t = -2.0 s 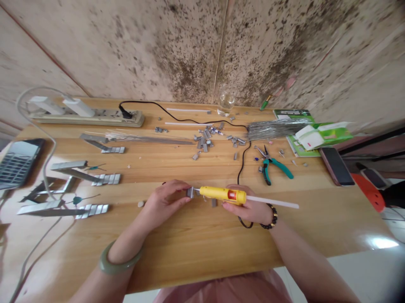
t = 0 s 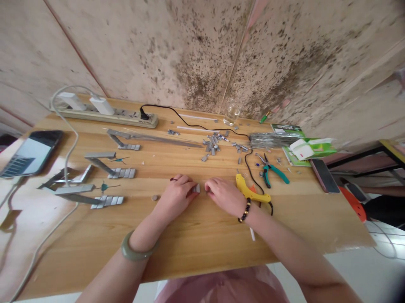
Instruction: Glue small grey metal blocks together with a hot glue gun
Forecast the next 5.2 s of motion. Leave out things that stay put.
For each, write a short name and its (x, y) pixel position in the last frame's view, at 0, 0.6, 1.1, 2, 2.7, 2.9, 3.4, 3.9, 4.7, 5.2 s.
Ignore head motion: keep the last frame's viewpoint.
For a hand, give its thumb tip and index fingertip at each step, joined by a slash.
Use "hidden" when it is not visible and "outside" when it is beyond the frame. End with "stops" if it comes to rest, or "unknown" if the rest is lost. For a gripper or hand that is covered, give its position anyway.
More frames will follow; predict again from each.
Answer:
small grey metal block: (231, 195) (231, 195) (231, 195) (231, 195) (231, 195) (231, 195) hidden hidden (219, 197) (224, 199)
right hand: (209, 192)/(206, 192) (204, 190)/(201, 188) (203, 189)/(201, 189) (211, 192)/(204, 191) (209, 196)/(204, 193) (208, 196)/(204, 192) (230, 195)/(226, 185) (233, 188)/(226, 184) (220, 198)/(217, 194) (257, 196)/(256, 182)

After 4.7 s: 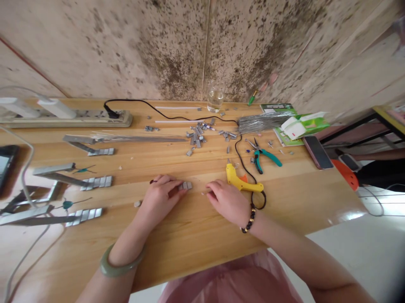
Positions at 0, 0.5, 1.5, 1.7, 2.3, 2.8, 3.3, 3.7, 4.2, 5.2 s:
yellow hot glue gun: (239, 181) (237, 182) (242, 186) (242, 186) (223, 184) (226, 193) stops
right hand: (209, 193)/(206, 189) (248, 186)/(245, 172) (248, 190)/(243, 180) (247, 188)/(240, 180) (224, 192)/(223, 188) (226, 199)/(227, 200) stops

